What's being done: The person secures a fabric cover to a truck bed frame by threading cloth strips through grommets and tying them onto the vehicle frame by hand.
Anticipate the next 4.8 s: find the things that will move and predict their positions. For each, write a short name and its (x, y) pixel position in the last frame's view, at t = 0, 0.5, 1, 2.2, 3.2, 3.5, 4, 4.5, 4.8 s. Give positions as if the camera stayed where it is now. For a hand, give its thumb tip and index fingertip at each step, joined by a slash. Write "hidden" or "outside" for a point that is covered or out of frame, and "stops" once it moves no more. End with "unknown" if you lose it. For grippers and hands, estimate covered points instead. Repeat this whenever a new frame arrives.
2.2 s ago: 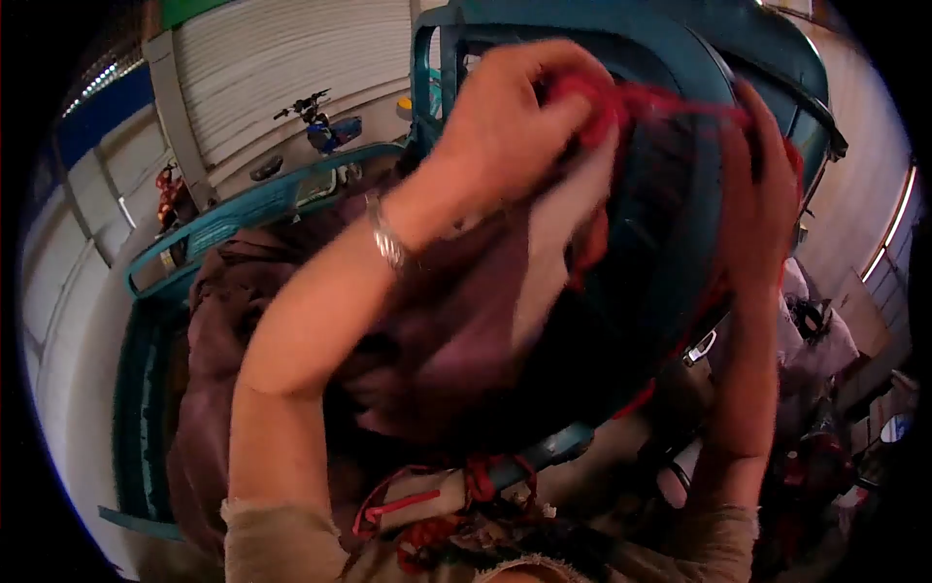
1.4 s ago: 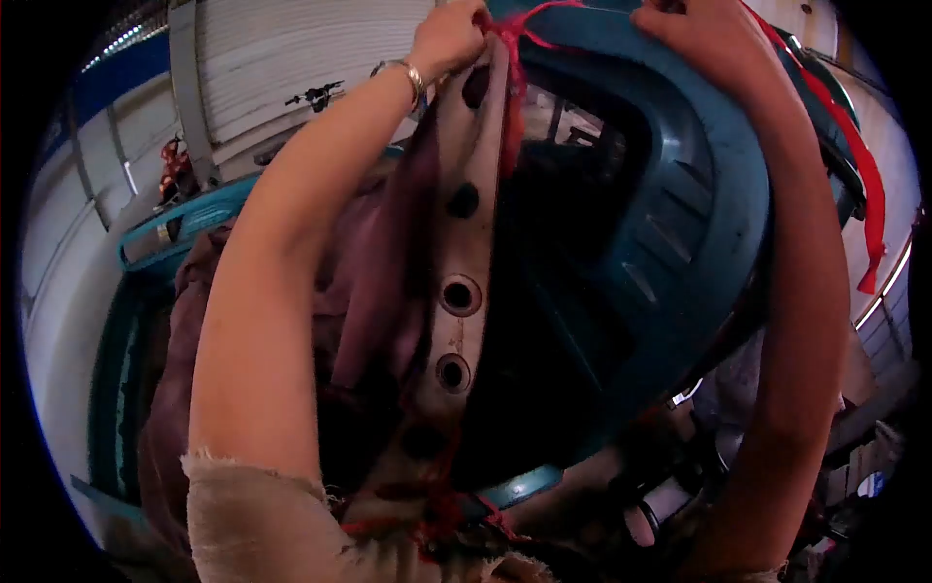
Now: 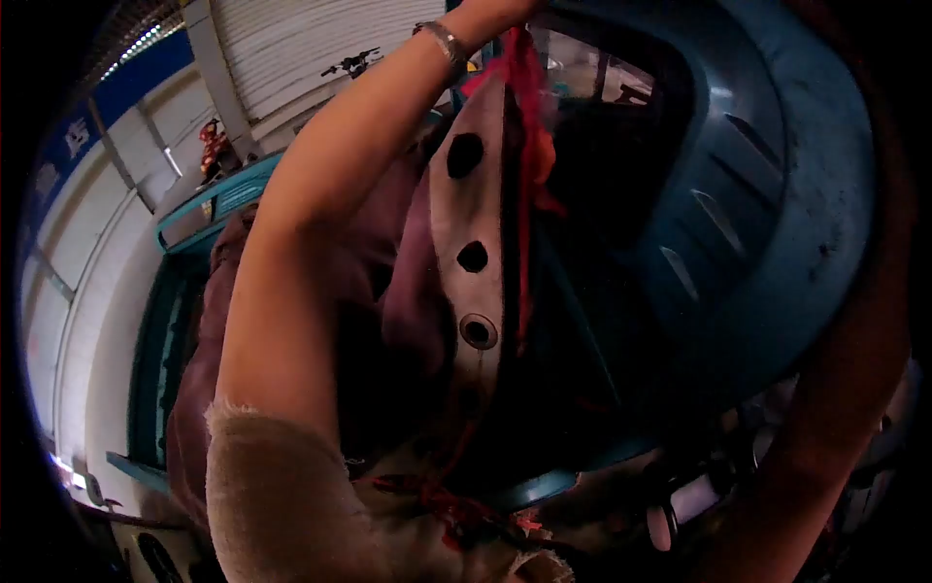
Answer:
purple fabric cover with grommets: (400, 299) (397, 310) (395, 320) (246, 413) (363, 427) (372, 421) (391, 469) (333, 464) (352, 460)
bright red cloth strip: hidden hidden hidden (478, 536) outside outside outside (601, 575) (611, 581)
pinkish-red tie strip: (521, 66) (522, 107) (523, 140) stops
pinkish-red tie strip: (422, 493) (422, 493) (422, 493) (335, 479) (653, 565) (619, 550) (600, 506) (625, 482) (578, 508)

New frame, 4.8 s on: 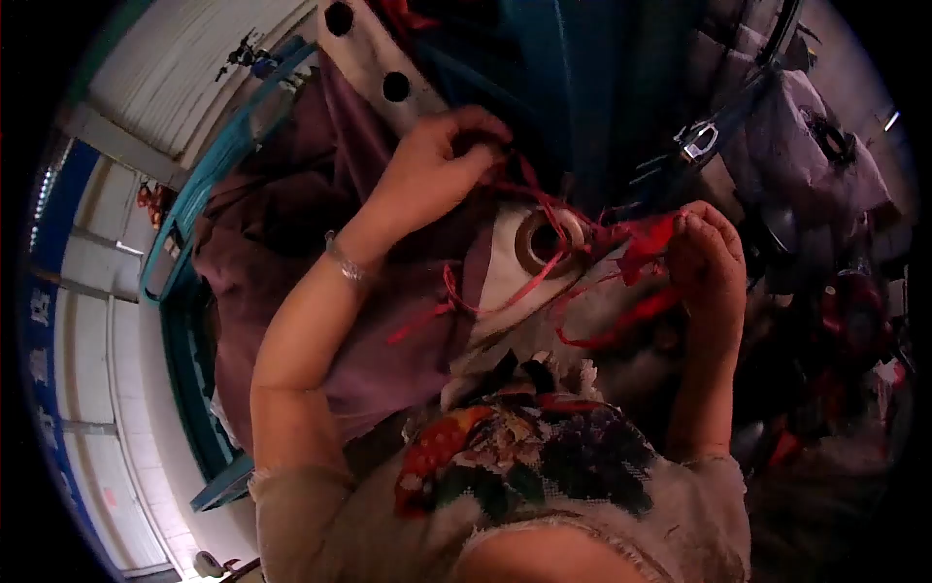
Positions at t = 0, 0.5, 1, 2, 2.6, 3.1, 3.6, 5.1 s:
purple fabric cover with grommets: (299, 226) (324, 235) (264, 201) (279, 206) (281, 216) (311, 248) (311, 226) (333, 235)
bright red cloth strip: (641, 303) (642, 289) (668, 202) (633, 191) (594, 230) (585, 238) (590, 245) (550, 261)
pinkish-red tie strip: (561, 233) (569, 225) (525, 97) (512, 201) (552, 190) (520, 173) (531, 127) (526, 228)
left hand: (500, 145)/(510, 129) (546, 184)/(547, 179) (464, 28)/(478, 30) (526, 74)/(550, 53) (485, 113)/(508, 89) (510, 230)/(524, 219) (509, 182)/(522, 161) (553, 149)/(562, 153)
right hand: (691, 222)/(680, 221) (679, 208)/(663, 202) (743, 119)/(728, 114) (607, 108)/(594, 102) (597, 150)/(584, 146) (579, 161)/(564, 159) (579, 169)/(567, 161) (539, 181)/(544, 137)

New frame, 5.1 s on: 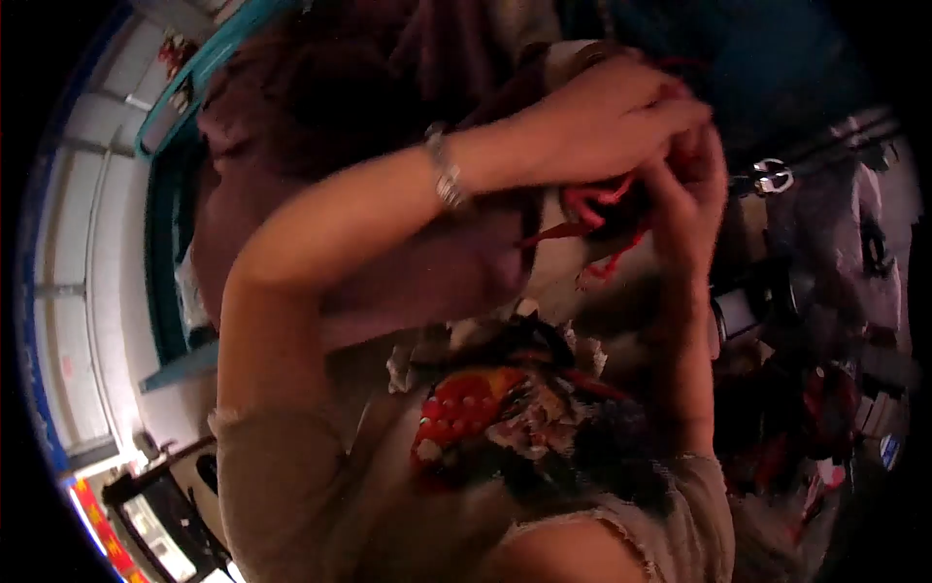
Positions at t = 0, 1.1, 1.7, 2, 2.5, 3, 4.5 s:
purple fabric cover with grommets: (335, 124) (328, 132) (303, 127) (322, 97) (352, 73) (372, 53) (367, 69)
bright red cloth strip: (619, 255) (769, 220) (715, 226) (703, 217) (688, 202) (697, 182) (721, 223)
pinkish-red tie strip: (597, 197) (679, 163) (654, 159) (656, 141) (646, 137) (644, 145) (688, 154)
left hand: (697, 127)/(696, 135) (672, 144)/(672, 161) (614, 153)/(629, 150) (634, 141)/(617, 156) (643, 121)/(634, 152) (636, 120)/(633, 138) (634, 106)/(645, 119)
right hand: (648, 152)/(672, 102) (685, 182)/(698, 148) (652, 149)/(657, 102) (663, 166)/(685, 131) (631, 179)/(688, 149) (640, 181)/(639, 172) (710, 220)/(701, 198)

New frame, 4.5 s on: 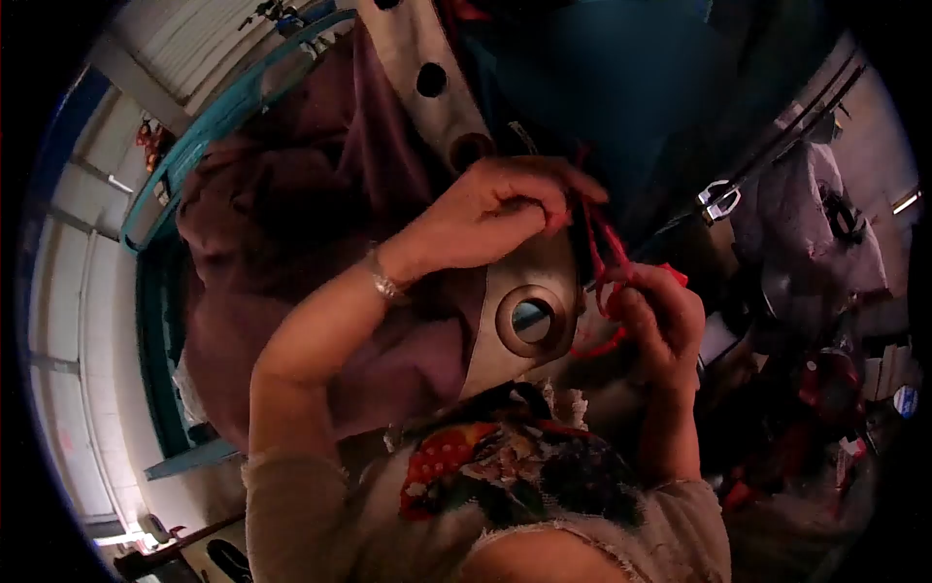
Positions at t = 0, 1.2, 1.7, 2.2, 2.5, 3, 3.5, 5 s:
purple fabric cover with grommets: (313, 226) (303, 211) (305, 200) (354, 197) (271, 205) (344, 183) (392, 208) (333, 194)
bright red cloth strip: (641, 291) (623, 242) (593, 318) (648, 309) (648, 292) (666, 267) (656, 329) (681, 247)
pinkish-red tie strip: (597, 240) (557, 214) (483, 223) (322, 134) (456, 162) (540, 183) (663, 222) (664, 206)
left hand: (539, 212)/(550, 222) (565, 177)/(566, 161) (535, 178)/(548, 157) (322, 127)/(333, 106) (476, 125)/(491, 111) (605, 139)/(620, 133) (554, 229)/(597, 206) (532, 187)/(537, 170)
right hand: (629, 292)/(619, 274) (571, 265)/(566, 247) (596, 279)/(588, 267) (671, 247)/(664, 234) (676, 206)/(666, 183) (662, 178)/(646, 145) (670, 248)/(664, 255) (695, 251)/(693, 263)

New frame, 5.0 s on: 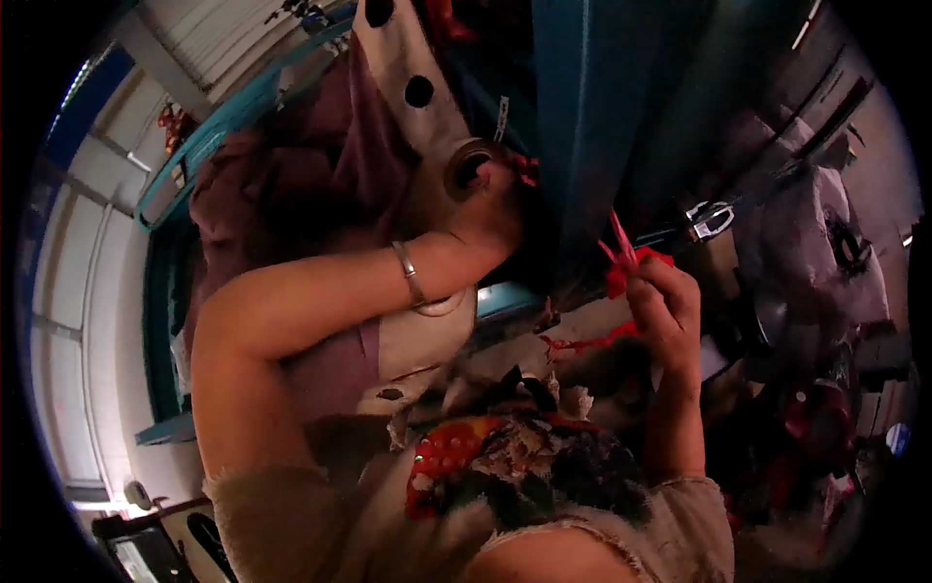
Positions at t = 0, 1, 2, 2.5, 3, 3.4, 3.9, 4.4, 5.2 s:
purple fabric cover with grommets: (313, 219) (274, 227) (278, 227) (255, 214) (261, 239) (296, 247) stops
bright red cloth strip: (623, 280) (690, 270) (709, 283) (701, 304) (658, 282) (646, 273) (676, 230) (726, 211) (700, 142)
pinkish-red tie strip: (617, 236) (504, 192) (578, 349) (703, 92) (624, 168) (637, 197) (597, 189) (584, 199) (481, 160)
left hand: (497, 211)/(504, 194) (498, 151)/(513, 145) (633, 253)/(681, 221) (678, 228)/(731, 224) (488, 217)/(470, 222) (582, 261)/(558, 260) (573, 229)/(560, 217) (565, 233)/(574, 219) (603, 247)/(609, 245)
right hand: (636, 285)/(636, 296) (795, 144)/(773, 162) (809, 212)/(788, 186) (713, 164)/(684, 120) (745, 157)/(713, 161) (730, 169)/(710, 207) (656, 250)/(666, 258) (585, 275)/(576, 228) (627, 176)/(601, 140)

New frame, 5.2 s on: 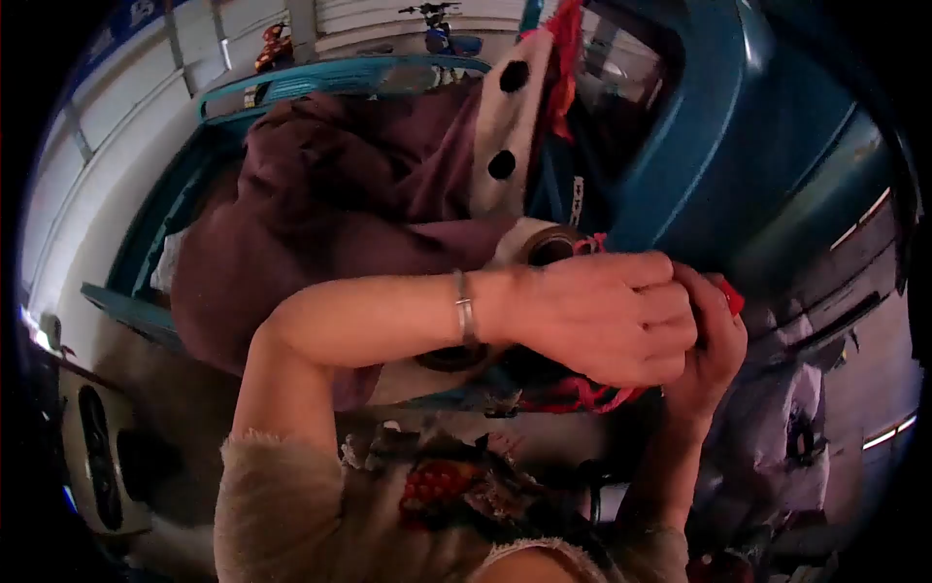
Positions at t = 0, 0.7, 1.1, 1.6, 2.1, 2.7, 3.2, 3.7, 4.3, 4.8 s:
purple fabric cover with grommets: (342, 233) (342, 233) (342, 233) (401, 232) (455, 229) (390, 261) (329, 276) (282, 283) (263, 326) (302, 280)
bright red cloth strip: (728, 299) (729, 295) (731, 316) (688, 336) (697, 348) (700, 335) (582, 349) (433, 423) (451, 482) (464, 521)
pinkish-red tie strip: (565, 29) (565, 29) (565, 29) outside (575, 24) (565, 53) hidden hidden hidden hidden
pinkish-red tie strip: (590, 248) (588, 241) (631, 291) (602, 258) (608, 270) (608, 262) (571, 258) (582, 292) stops
left hand: (637, 345)/(645, 344) (590, 339)/(599, 332) (561, 333)/(562, 326) (574, 12)/outside outside (514, 109)/(528, 71) (310, 376)/(327, 318) (232, 274)/(234, 273) (227, 488)/(237, 477) (190, 293)/(200, 279)
right hand: (671, 304)/(671, 273) (659, 297)/(662, 287) (663, 303)/(669, 291) (629, 296)/(639, 295) (620, 316)/(638, 318) (636, 309)/(653, 304) (653, 286)/(671, 281) (449, 390)/(476, 379) outside/(596, 564) (608, 459)/(624, 444)

